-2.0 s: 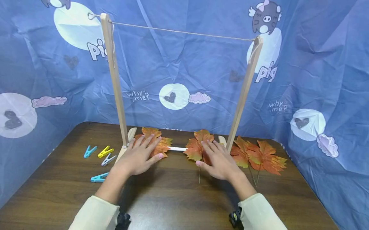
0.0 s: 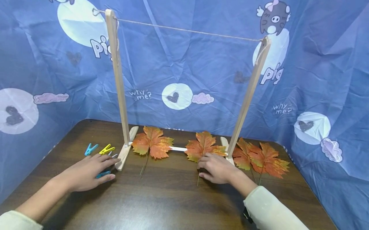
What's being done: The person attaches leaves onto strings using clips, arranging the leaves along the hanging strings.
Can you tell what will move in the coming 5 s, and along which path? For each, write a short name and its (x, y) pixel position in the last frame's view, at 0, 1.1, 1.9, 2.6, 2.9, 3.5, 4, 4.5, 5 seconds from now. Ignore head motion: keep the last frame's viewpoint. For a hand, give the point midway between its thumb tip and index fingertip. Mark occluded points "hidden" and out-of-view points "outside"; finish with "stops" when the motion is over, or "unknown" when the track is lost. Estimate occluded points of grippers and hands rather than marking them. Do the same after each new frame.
orange maple leaf: (205, 147) (203, 146) (203, 140) (206, 133) (203, 134) (209, 126) (214, 119) (216, 115) (217, 113)
blue clothespin: (103, 174) (104, 177) (109, 168) (137, 151) (147, 142) (164, 121) (182, 97) (202, 64) (228, 25)
left hand: (121, 165) (115, 173) (119, 167) (141, 149) (151, 140) (168, 119) (184, 98) (205, 66) (227, 30)
right hand: (196, 169) (191, 161) (194, 147) (198, 132) (202, 125) (211, 110) (217, 99) (221, 93) (222, 90)

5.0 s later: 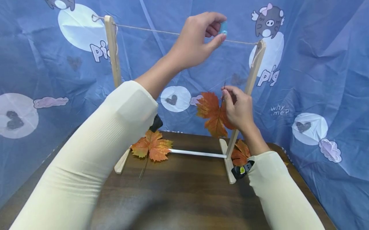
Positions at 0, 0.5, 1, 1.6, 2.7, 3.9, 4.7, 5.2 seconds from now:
orange maple leaf: (214, 114) (214, 110) (214, 109) (212, 107) (215, 103) (220, 101) (218, 91) (218, 91)
blue clothespin: (223, 29) (237, 28) (233, 35) (231, 47) (230, 50) (228, 49) (229, 45) (229, 45)
left hand: (222, 34) (235, 26) (232, 32) (230, 41) (229, 43) (227, 44) (209, 32) (183, 57)
right hand: (219, 91) (221, 87) (220, 86) (219, 82) (219, 76) (221, 73) (224, 74) (207, 87)

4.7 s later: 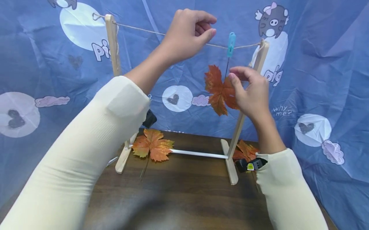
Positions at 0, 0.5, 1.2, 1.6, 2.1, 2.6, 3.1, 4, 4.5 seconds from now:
left hand: (212, 31) (184, 56) (157, 97) (146, 111) (133, 129) (120, 141) (116, 151) (117, 155) (117, 155)
right hand: (226, 75) (208, 87) (182, 114) (170, 131) (161, 145) (153, 155) (148, 159) (143, 165) (143, 166)

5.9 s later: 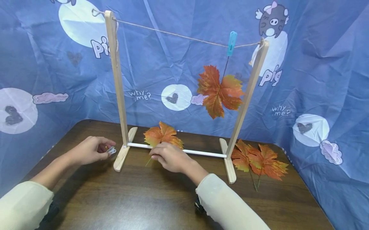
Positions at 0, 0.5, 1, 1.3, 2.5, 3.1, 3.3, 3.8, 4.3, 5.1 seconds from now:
orange maple leaf: (163, 137) (170, 131) (177, 127) (179, 136) (186, 130) (192, 119) (193, 115) (196, 107) (200, 104) (198, 103)
pale grey clothespin: (111, 151) (119, 149) (130, 142) (135, 137) (157, 98) (171, 75) (177, 70) (194, 48) (207, 24) (212, 32)
left hand: (115, 148) (124, 143) (134, 139) (137, 134) (158, 98) (171, 77) (178, 72) (193, 52) (206, 30) (212, 29)
right hand: (151, 154) (158, 147) (167, 137) (171, 130) (183, 107) (190, 93) (192, 90) (195, 80) (199, 77) (197, 76)

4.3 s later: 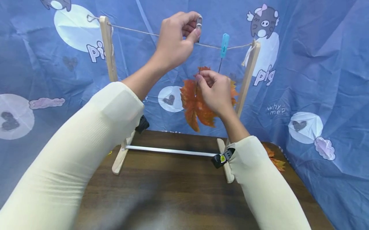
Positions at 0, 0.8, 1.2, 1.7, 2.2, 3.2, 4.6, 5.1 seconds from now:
orange maple leaf: (196, 105) (194, 104) (194, 104) (196, 101) (198, 98) (197, 96) (201, 93) (201, 93)
pale grey clothespin: (199, 27) (205, 35) (203, 38) (202, 43) stops
left hand: (198, 33) (205, 32) (202, 37) (201, 39) (201, 41) (202, 38) (157, 75) (129, 105)
right hand: (194, 78) (192, 77) (193, 76) (193, 72) (194, 67) (196, 67) (232, 92) (244, 116)

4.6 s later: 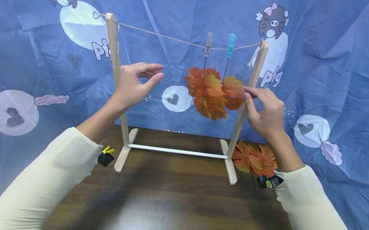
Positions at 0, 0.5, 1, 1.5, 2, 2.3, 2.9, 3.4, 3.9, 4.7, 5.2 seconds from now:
orange maple leaf: (265, 161) (265, 161) (265, 161) (265, 161) (266, 159) (266, 158) (263, 156) (261, 155) (262, 156) (254, 159) (244, 160)
left hand: (162, 74) (133, 104) (120, 120) (113, 137) (109, 142) (108, 142) (107, 144) (107, 145) (109, 147) (110, 149) (113, 149)
right hand: (239, 93) (251, 118) (249, 144) (255, 165) (256, 173) (255, 172) (252, 165) (249, 163) (248, 165) (243, 166) (226, 166)

